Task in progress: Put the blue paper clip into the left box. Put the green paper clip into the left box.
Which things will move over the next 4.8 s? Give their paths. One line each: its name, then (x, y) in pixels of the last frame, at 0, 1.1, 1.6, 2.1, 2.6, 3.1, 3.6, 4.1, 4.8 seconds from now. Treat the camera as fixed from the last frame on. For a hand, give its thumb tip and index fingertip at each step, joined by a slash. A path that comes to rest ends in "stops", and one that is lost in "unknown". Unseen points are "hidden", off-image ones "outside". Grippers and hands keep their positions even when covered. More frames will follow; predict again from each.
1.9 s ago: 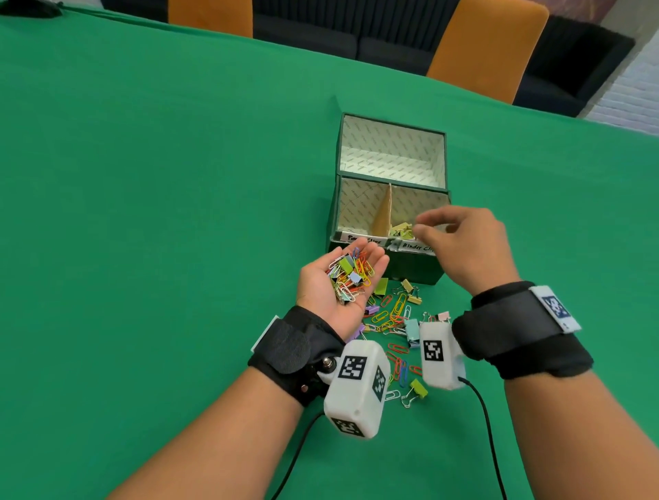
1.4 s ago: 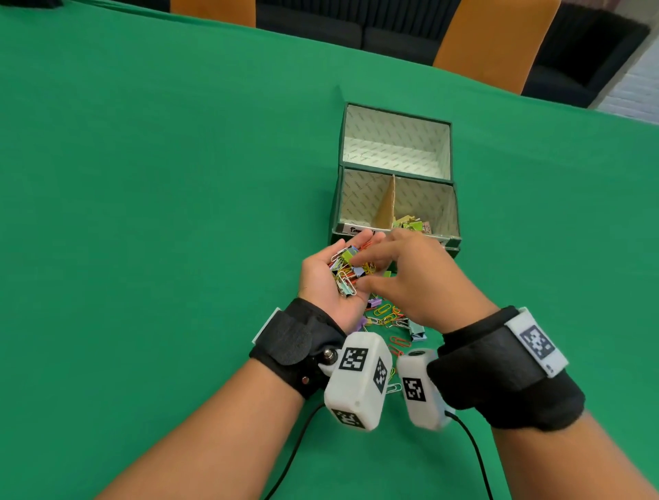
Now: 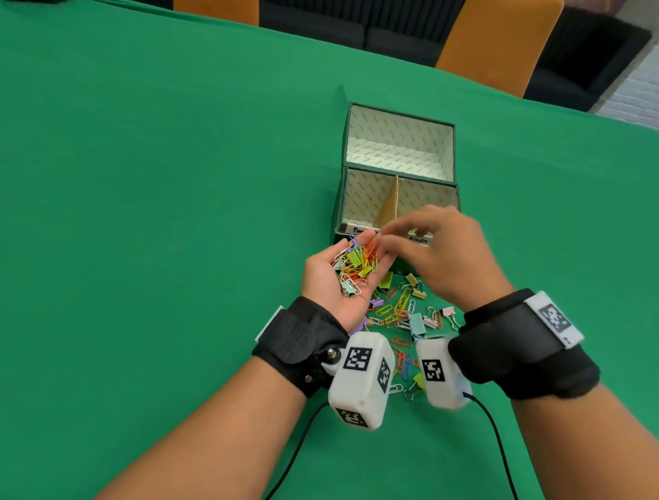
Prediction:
handful of mixed coloured clips: (356, 266) (350, 269) (353, 266) (352, 265) (347, 267) (348, 267) (352, 266) (354, 264) (344, 258)
light teal binder clip: (349, 287) (348, 287) (348, 288) (346, 284) (350, 272) (355, 257) (373, 239) (414, 222) hidden
right hand: (380, 234)/(377, 232) (363, 249)/(360, 244) (424, 198)/(428, 199) (353, 295)/(349, 285) (353, 281)/(351, 279) (365, 267)/(355, 252) (386, 246)/(382, 235) (424, 211)/(421, 210) (346, 282)/(339, 282)

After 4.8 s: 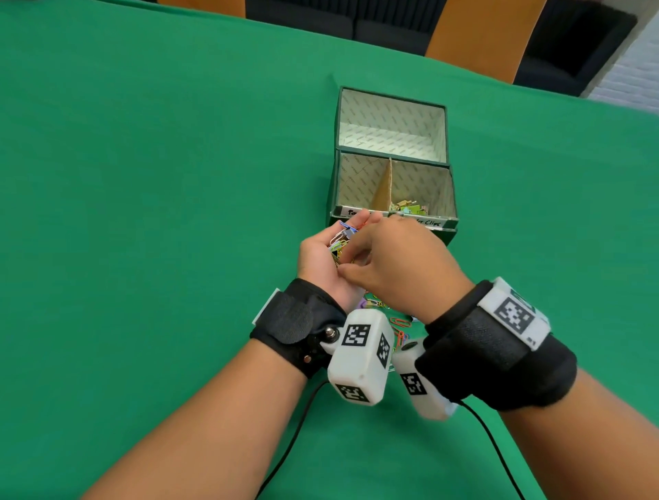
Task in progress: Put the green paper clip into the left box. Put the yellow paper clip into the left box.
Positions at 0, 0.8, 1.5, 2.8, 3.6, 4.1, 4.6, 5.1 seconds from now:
handful of mixed coloured clips: (342, 241) (346, 244) (349, 247) (354, 249) (350, 260) (347, 246) (350, 248) (346, 260)
right hand: (344, 263)/(337, 264) (350, 266)/(350, 269) (429, 171)/(430, 164) (373, 216)/(367, 212) (336, 242)/(337, 241) (335, 241)/(345, 240) (336, 247)/(344, 242) (346, 230)/(345, 238)

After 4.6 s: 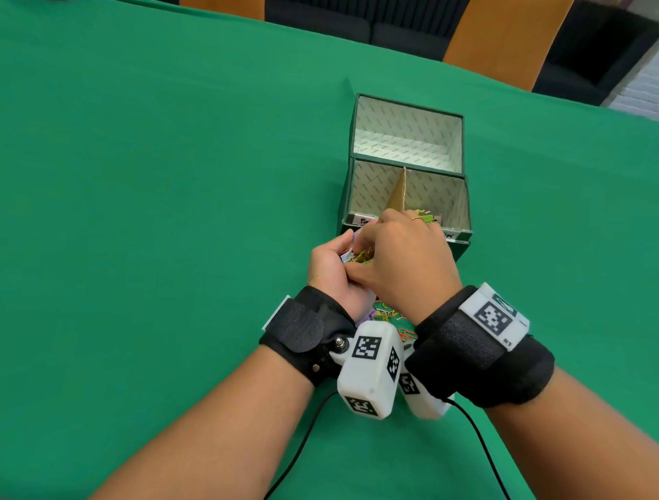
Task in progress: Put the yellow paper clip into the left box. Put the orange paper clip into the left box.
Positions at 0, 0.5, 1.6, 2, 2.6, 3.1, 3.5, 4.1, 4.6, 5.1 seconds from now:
small green binder clip: hidden hidden (371, 258) (368, 263) (374, 254) (429, 179) hidden hidden hidden hidden
right hand: (346, 256)/(354, 251) (356, 239)/(355, 246) (374, 240)/(374, 236) (367, 261)/(367, 250) (370, 256)/(376, 252) (433, 174)/(436, 178) (407, 196)/(407, 197) (352, 254)/(356, 263) (337, 261)/(351, 252) (343, 259)/(349, 259)

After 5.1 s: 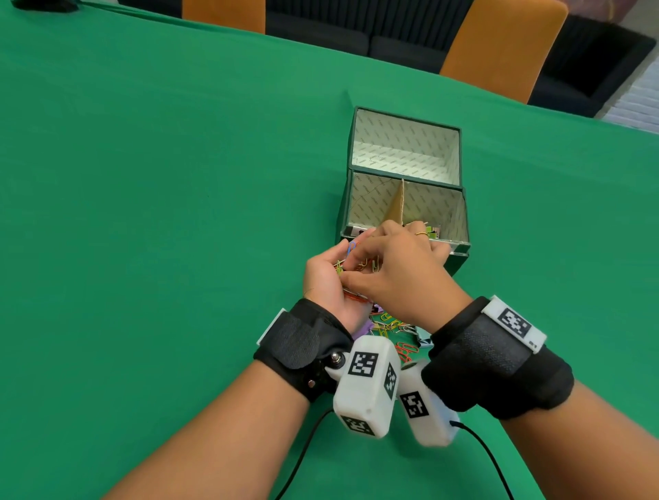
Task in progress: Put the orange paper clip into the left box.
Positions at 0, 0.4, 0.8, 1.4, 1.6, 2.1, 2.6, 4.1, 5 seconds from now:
handful of mixed coloured clips: (354, 273) (353, 278) (359, 272) (354, 266) (351, 264) (349, 264) (339, 256) (338, 265) (327, 259)
small yellow binder clip: (341, 269) (352, 266) (370, 243) hidden hidden hidden hidden hidden hidden
blue paper clip: (351, 247) (351, 251) (352, 252) (345, 245) (340, 245) (343, 247) (331, 240) (332, 249) (321, 241)
green paper clip: hidden hidden (355, 291) (351, 285) (348, 284) (348, 277) (380, 223) hidden hidden
left hand: (349, 240)/(376, 232) (350, 243)/(377, 237) (352, 243)/(382, 236) (346, 234)/(373, 227) (341, 234)/(366, 226) (341, 236)/(367, 230) (330, 231)/(355, 223) (333, 233)/(363, 223) (325, 223)/(353, 213)
right hand: (341, 271)/(347, 272) (355, 263)/(371, 264) (372, 238)/(368, 236) (389, 237)/(397, 242) (355, 290)/(367, 276) (360, 284)/(360, 283) (387, 235)/(390, 230) (351, 255)/(344, 247) (353, 201)/(350, 195)

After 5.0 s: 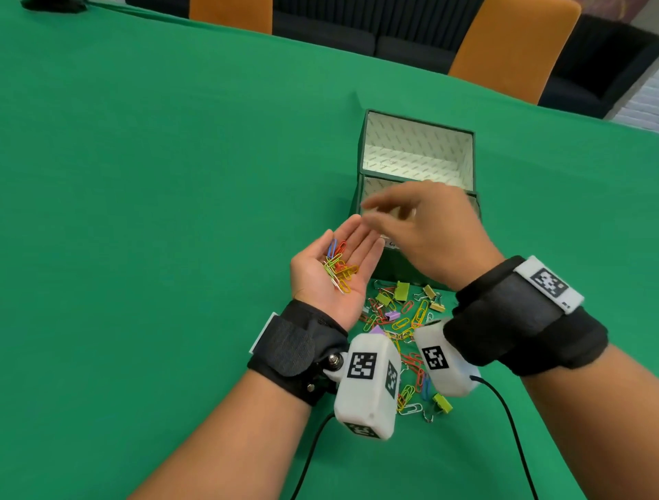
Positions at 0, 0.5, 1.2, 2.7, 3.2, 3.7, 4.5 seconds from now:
handful of mixed coloured clips: (338, 267) (342, 275) (350, 275) (342, 276) (327, 269) (332, 267) (336, 271)
blue paper clip: (332, 248) (336, 261) (339, 270) (347, 266) (394, 195) hidden hidden
left hand: (336, 230)/(365, 221) (336, 235)/(369, 226) (337, 238)/(370, 228) (334, 235)/(369, 230) (317, 227)/(348, 219) (319, 222)/(355, 215) (320, 221)/(361, 216)
right hand: (366, 210)/(362, 202) (358, 260)/(355, 261) (366, 264)/(366, 259) (353, 276)/(349, 268) (394, 202)/(396, 200) (357, 221)/(362, 227) (348, 261)/(348, 257)

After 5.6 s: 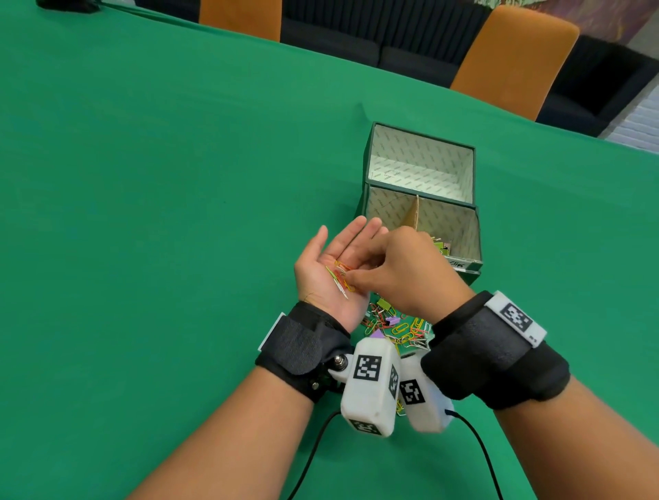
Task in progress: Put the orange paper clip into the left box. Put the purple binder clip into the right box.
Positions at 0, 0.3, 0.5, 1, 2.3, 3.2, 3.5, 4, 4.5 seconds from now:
orange paper clip: (344, 274) (393, 200) hidden hidden hidden hidden hidden hidden hidden
left hand: (328, 227)/(367, 226) (329, 227)/(366, 225) (326, 225)/(364, 222) (323, 228)/(360, 224) (353, 231)/(377, 233) (391, 317)/(380, 310) (362, 407)/(368, 349) (386, 399)/(394, 287) (415, 366)/(416, 285)
right hand: (352, 274)/(348, 273) (390, 202)/(393, 202) (383, 222)/(389, 224) (337, 292)/(340, 277) (401, 208)/(398, 223) (394, 369)/(401, 388) (458, 308)/(453, 298) (465, 314)/(471, 292) (461, 319)/(467, 297)

